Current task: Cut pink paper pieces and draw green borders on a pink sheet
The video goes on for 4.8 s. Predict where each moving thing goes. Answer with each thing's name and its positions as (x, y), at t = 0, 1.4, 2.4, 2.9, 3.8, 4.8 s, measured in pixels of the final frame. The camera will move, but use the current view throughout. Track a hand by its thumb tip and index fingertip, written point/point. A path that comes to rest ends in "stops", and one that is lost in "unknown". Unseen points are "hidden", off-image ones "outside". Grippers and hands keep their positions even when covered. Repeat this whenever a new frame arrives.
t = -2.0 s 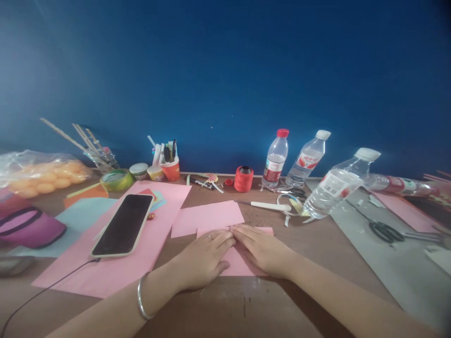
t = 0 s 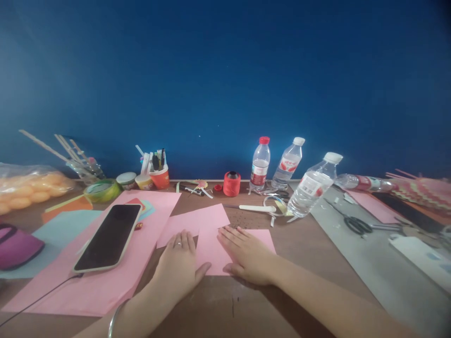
folded pink paper piece: (231, 252) (240, 254) (214, 237) (214, 250) (210, 262) (209, 256)
left hand: (205, 262)/(191, 237) (211, 266)/(215, 234) (203, 230)/(206, 226) (193, 224)/(206, 232) (199, 238)/(200, 236) (196, 234)/(195, 235)
right hand: (225, 272)/(218, 236) (264, 236)/(262, 235) (239, 208)/(231, 211) (224, 238)/(215, 233) (216, 237)/(219, 240) (221, 237)/(220, 238)

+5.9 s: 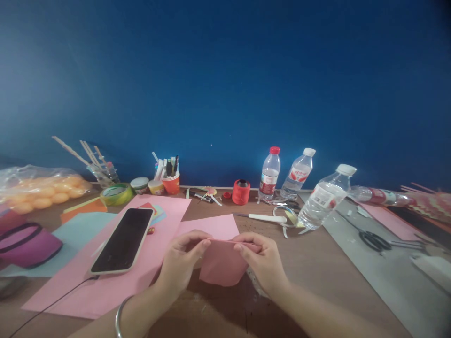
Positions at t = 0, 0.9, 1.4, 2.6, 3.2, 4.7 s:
folded pink paper piece: (223, 263) (215, 264) (218, 260) (222, 249) (221, 251) (219, 272)
left hand: (210, 240)/(208, 242) (201, 231)/(200, 235) (201, 231)/(200, 233) (207, 230)/(206, 225) (205, 231)/(204, 226) (211, 245)/(222, 248)
right hand: (234, 245)/(232, 245) (236, 237)/(234, 239) (237, 233)/(238, 234) (240, 230)/(242, 236) (240, 232)/(241, 236) (229, 244)/(228, 243)

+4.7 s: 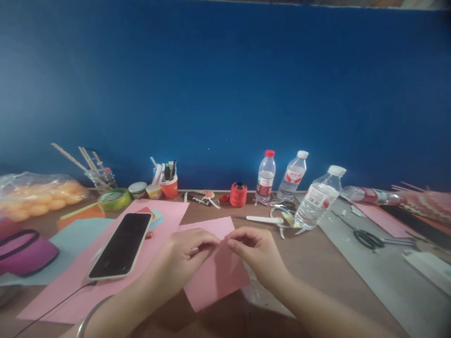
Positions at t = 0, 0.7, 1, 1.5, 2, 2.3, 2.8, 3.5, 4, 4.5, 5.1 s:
folded pink paper piece: (217, 272) (217, 273) (216, 273) (227, 262) (229, 254) (231, 253) (226, 237) (242, 253) (240, 254) (237, 257) (237, 258)
left hand: (209, 246)/(220, 249) (211, 246)/(222, 250) (210, 246)/(223, 250) (209, 240)/(217, 240) (208, 235)/(212, 232) (207, 233)/(210, 230) (201, 235)/(206, 240) (221, 274)/(231, 266) (220, 269)/(229, 272) (225, 279)/(231, 279) (220, 281)/(235, 274)
right hand: (227, 244)/(225, 244) (227, 244)/(226, 243) (226, 242)/(226, 242) (240, 228)/(240, 230) (247, 222)/(246, 225) (247, 222)/(247, 225) (247, 228)/(248, 230) (260, 277)/(247, 285) (261, 282)/(252, 285) (259, 280)/(250, 282) (257, 278)/(255, 286)

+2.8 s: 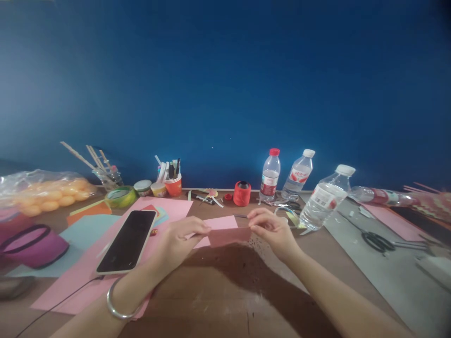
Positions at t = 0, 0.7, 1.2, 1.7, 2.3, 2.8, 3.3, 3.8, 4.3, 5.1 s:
folded pink paper piece: (230, 237) (245, 252) (244, 254) (241, 256) (241, 257) (239, 257) (239, 259) (239, 258) (238, 266) (234, 264)
left hand: (205, 233)/(209, 239) (225, 273)/(234, 265) (224, 268)/(233, 271) (228, 278)/(234, 278) (224, 279)/(238, 273) (224, 283)/(236, 276) (224, 285)/(234, 285) (224, 282)/(232, 286) (227, 271)/(238, 251) (226, 271)/(233, 248)
right hand: (251, 228)/(252, 230) (264, 277)/(251, 285) (265, 282)/(256, 285) (263, 280)/(254, 282) (260, 278)/(259, 286) (254, 278)/(249, 280) (252, 278)/(254, 285) (252, 279)/(252, 285) (246, 259)/(238, 254) (246, 257)/(234, 240)

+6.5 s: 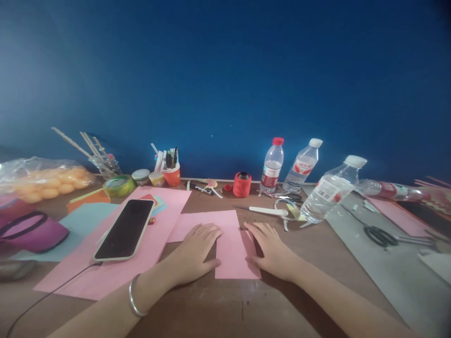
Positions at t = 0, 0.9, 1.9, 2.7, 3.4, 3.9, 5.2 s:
folded pink paper piece: (236, 254) (233, 289) (237, 293) (227, 266) (232, 248) (231, 249) (223, 251)
left hand: (216, 261)/(223, 235) (223, 250)/(225, 259) (207, 238)/(208, 248) (211, 238)/(208, 247) (213, 235)/(212, 239) (213, 236)/(209, 241) (209, 228)/(205, 240)
right hand: (250, 258)/(244, 226) (245, 256)/(244, 263) (247, 258)/(245, 267) (252, 238)/(253, 249) (249, 244)/(254, 253) (249, 242)/(254, 252) (250, 239)/(251, 247)

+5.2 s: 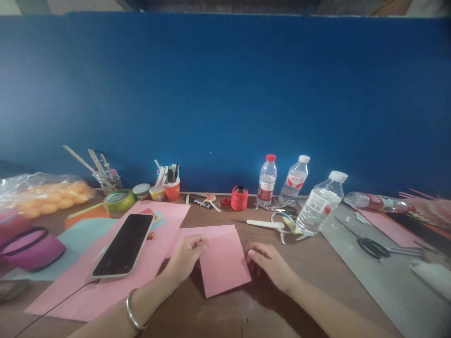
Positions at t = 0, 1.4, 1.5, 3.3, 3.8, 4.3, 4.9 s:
folded pink paper piece: (223, 264) (232, 268) (232, 269) (233, 271) (236, 271) (234, 274) (235, 275)
right hand: (249, 251)/(250, 260) (246, 261)/(250, 272) (247, 262)/(250, 272) (248, 264)/(251, 271) (251, 264)/(244, 247) stops

